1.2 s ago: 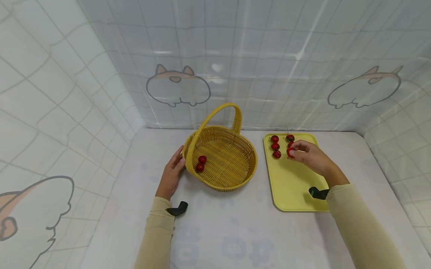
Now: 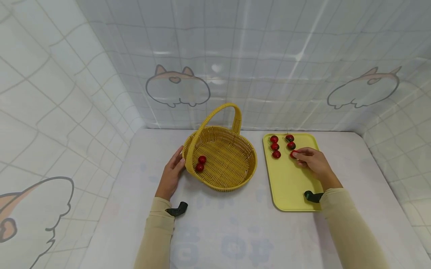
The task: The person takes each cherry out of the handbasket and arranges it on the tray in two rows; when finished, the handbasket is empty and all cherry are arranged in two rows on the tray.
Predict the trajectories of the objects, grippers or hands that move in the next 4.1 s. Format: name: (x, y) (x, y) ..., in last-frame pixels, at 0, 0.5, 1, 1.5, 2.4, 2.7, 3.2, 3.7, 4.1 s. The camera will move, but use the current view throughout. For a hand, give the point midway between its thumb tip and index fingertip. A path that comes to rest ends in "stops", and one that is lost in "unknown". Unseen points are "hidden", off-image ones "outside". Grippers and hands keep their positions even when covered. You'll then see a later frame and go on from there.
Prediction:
right hand: (290, 153) (289, 153) (290, 152) (291, 152) (296, 147) (288, 143) (265, 141) (237, 141) (221, 141)

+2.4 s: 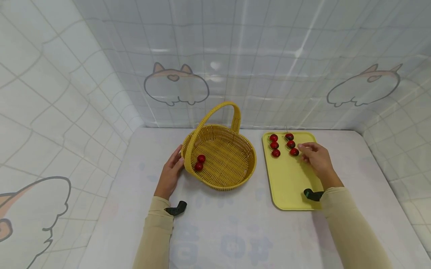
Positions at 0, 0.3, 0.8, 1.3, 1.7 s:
right hand: (295, 145) (288, 142) (265, 139) (236, 140) (220, 140)

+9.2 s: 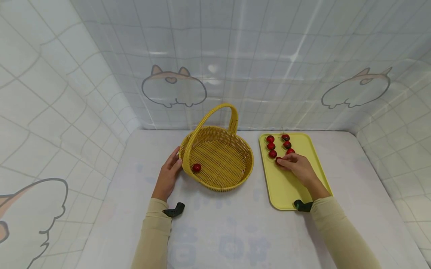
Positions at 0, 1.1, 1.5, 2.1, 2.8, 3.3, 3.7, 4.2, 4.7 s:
right hand: (275, 161) (276, 162) (275, 162) (276, 163) (276, 163) (275, 163) (277, 161) (263, 149) (219, 147)

